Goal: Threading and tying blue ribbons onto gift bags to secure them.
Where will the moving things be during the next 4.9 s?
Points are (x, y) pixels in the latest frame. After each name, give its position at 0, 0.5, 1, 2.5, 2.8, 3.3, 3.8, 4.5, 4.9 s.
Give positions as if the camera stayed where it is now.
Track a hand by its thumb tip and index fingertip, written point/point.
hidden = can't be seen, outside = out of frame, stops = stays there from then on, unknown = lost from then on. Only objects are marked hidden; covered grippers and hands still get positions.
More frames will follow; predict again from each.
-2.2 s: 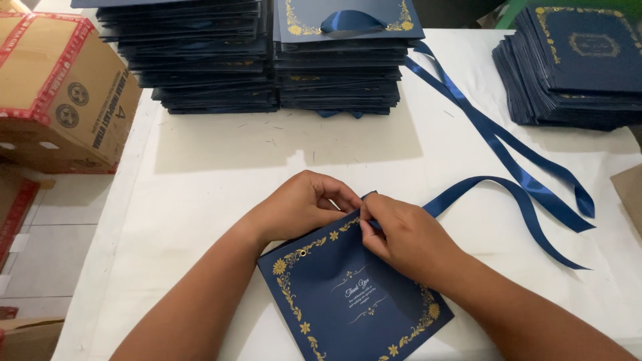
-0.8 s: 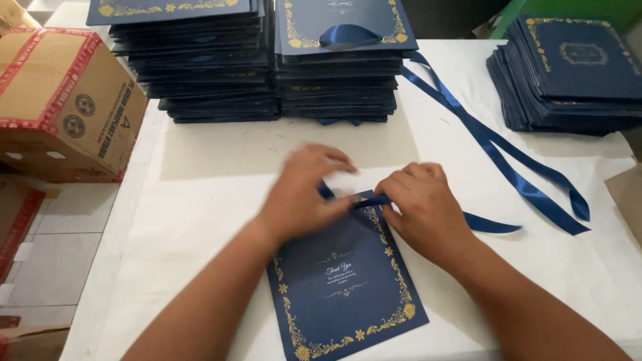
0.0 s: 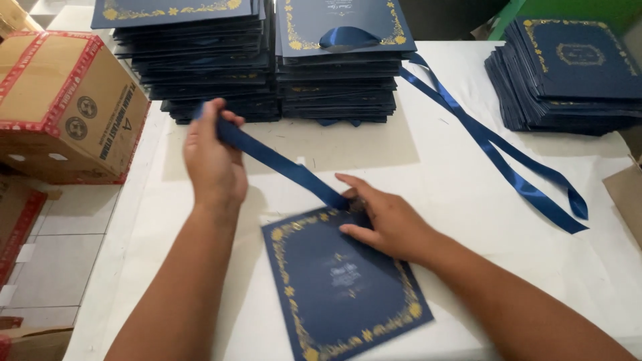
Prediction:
navy gift bag with gold floral border: (346, 278) (398, 270) stops
blue satin ribbon: (286, 167) (351, 193) (373, 210) (372, 179) (373, 179) (375, 178) (374, 175) (372, 177) (370, 181)
left hand: (209, 107)/(218, 103) (335, 155)/(341, 162) (370, 186)/(372, 176) (361, 192)/(361, 190) (361, 180)/(362, 174) (361, 192)/(368, 187) (361, 203)/(369, 198) (358, 195)/(362, 192) (356, 210)/(346, 197)
right hand: (345, 229)/(340, 175) (375, 208)/(380, 150) (371, 196)/(372, 169) (368, 193)/(368, 191) (374, 191)/(372, 193) (372, 192)/(369, 189) (372, 189)/(362, 189) (372, 191)/(367, 193) (373, 198)/(374, 198)

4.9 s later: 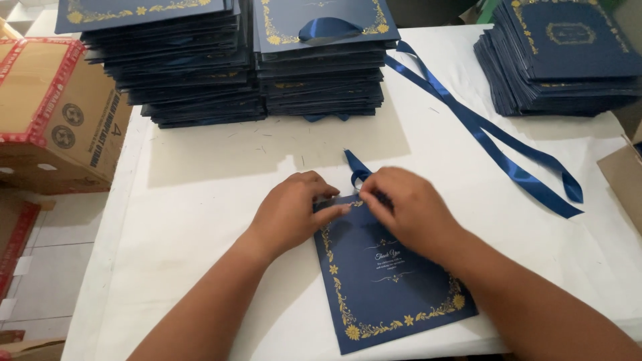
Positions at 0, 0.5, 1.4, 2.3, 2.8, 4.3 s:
navy gift bag with gold floral border: (389, 264) (390, 271) (390, 271) (387, 268) (384, 259) (333, 282)
blue satin ribbon: (359, 175) (374, 179) (370, 180) (366, 185) (363, 189) (344, 218)
left hand: (346, 206)/(336, 194) (339, 215)/(342, 216) (337, 214)/(342, 214) (330, 214)/(339, 202) (316, 200)/(323, 168) (336, 221)/(320, 193)
right hand: (363, 193)/(364, 193) (351, 219)/(355, 221) (350, 218)/(355, 221) (340, 224)/(347, 225) (380, 148)/(374, 165) (345, 223)/(376, 200)

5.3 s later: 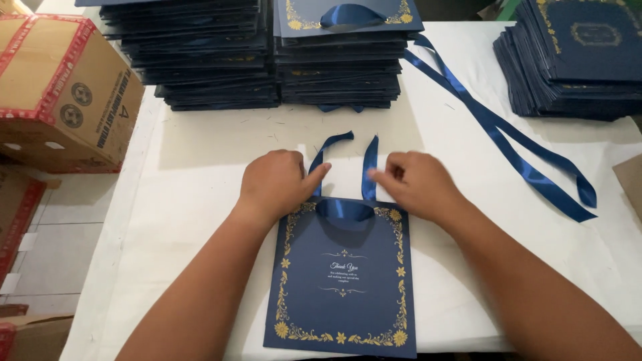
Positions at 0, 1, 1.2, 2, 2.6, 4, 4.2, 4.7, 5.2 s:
navy gift bag with gold floral border: (343, 274) (359, 274) (359, 274) (359, 274) (359, 274) (359, 274) (354, 267) (356, 214) (355, 218)
blue satin ribbon: (344, 210) (345, 212) (345, 212) (349, 165) (347, 162) (344, 160) (343, 158) (341, 144) (337, 149)
left hand: (327, 166)/(300, 179) (316, 155)/(303, 162) (330, 151)/(310, 142) (337, 123)/(342, 121) (337, 128)/(343, 123) (342, 118)/(343, 121) (335, 111)/(337, 113) (319, 101)/(319, 102) (323, 157)/(328, 101)
right hand: (370, 171)/(389, 186) (380, 150)/(381, 152) (364, 144)/(376, 146) (349, 129)/(350, 128) (349, 130)/(357, 120) (340, 140)/(348, 119) (344, 141)/(348, 125) (351, 136)/(341, 142) (335, 146)/(338, 153)

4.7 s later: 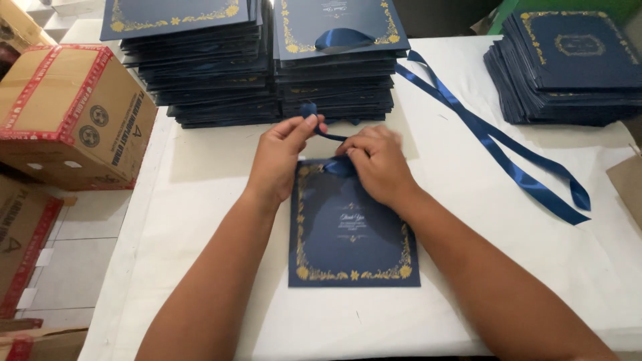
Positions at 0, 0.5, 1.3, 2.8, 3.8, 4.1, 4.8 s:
navy gift bag with gold floral border: (353, 221) (352, 224) (343, 238) (344, 238) (348, 235) (349, 236) (345, 241)
blue satin ribbon: (338, 155) (334, 160) (321, 168) (329, 166) (333, 165) (334, 166) (328, 172)
left hand: (316, 117)/(317, 117) (322, 168)/(325, 117) (315, 171)/(304, 125) (327, 159)/(323, 94) (334, 141)/(325, 113) (342, 149)/(343, 139) (323, 141)/(326, 143)
right hand: (348, 148)/(338, 154) (331, 157)/(334, 164) (325, 170)/(329, 172) (342, 166)/(334, 164) (349, 148)/(348, 143) (347, 146)/(346, 144) (339, 152)/(337, 148)

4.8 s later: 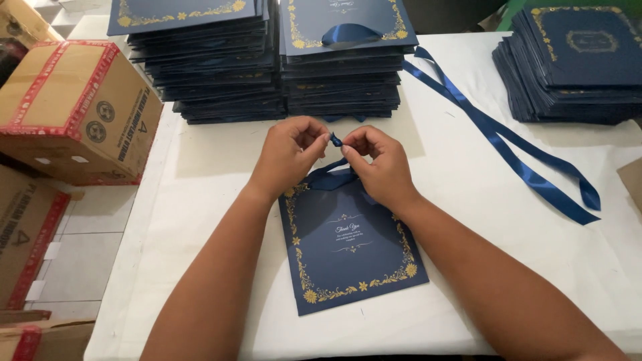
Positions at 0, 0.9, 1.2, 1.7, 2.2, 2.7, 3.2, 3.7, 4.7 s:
navy gift bag with gold floral border: (350, 237) (351, 236) (351, 236) (351, 239) (349, 238) (350, 237) (388, 253) (412, 334) (380, 256)
blue satin ribbon: (334, 167) (334, 166) (335, 166) (344, 168) (344, 165) (351, 164) (457, 169) (404, 340) hidden
left hand: (329, 137)/(332, 138) (338, 133)/(336, 129) (347, 135)/(348, 113) (347, 155)/(357, 149) (346, 153)/(354, 148) (355, 156)/(357, 151) (348, 251)/(348, 234) outside (377, 313)/(337, 265)
right hand: (344, 148)/(343, 144) (340, 149)/(340, 150) (345, 144)/(346, 140) (351, 153)/(355, 143) (359, 146)/(364, 137) (371, 143)/(372, 138) (490, 104)/(525, 88) outside/(433, 348) (439, 285)/(432, 286)

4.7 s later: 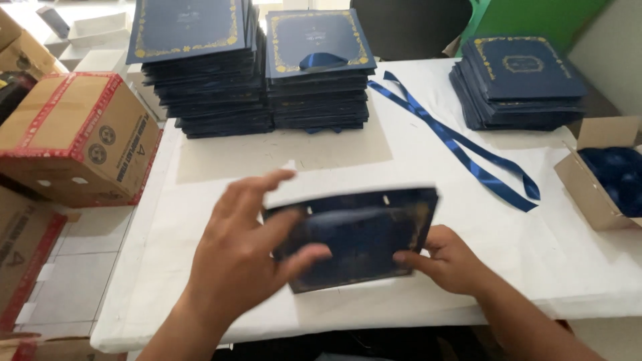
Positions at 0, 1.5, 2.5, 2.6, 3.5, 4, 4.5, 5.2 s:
navy gift bag with gold floral border: (351, 239) (334, 234) stops
blue satin ribbon: (454, 148) (348, 152) (403, 149) (401, 148) (401, 150) (403, 157) (403, 160) (400, 162)
left hand: (329, 248)/(301, 217) (323, 172)/(327, 160) (332, 173)/(327, 173) (341, 177)/(338, 176) (329, 171)/(331, 165) (326, 172)/(328, 162) (324, 171)/(328, 164) (325, 180)/(330, 176)
right hand: (397, 255)/(393, 258) (392, 141)/(391, 137) (333, 175)/(337, 161) (339, 166)/(341, 158) (335, 171)/(337, 170) (334, 174)/(335, 170) (336, 173)/(334, 172) (336, 177)/(332, 176)

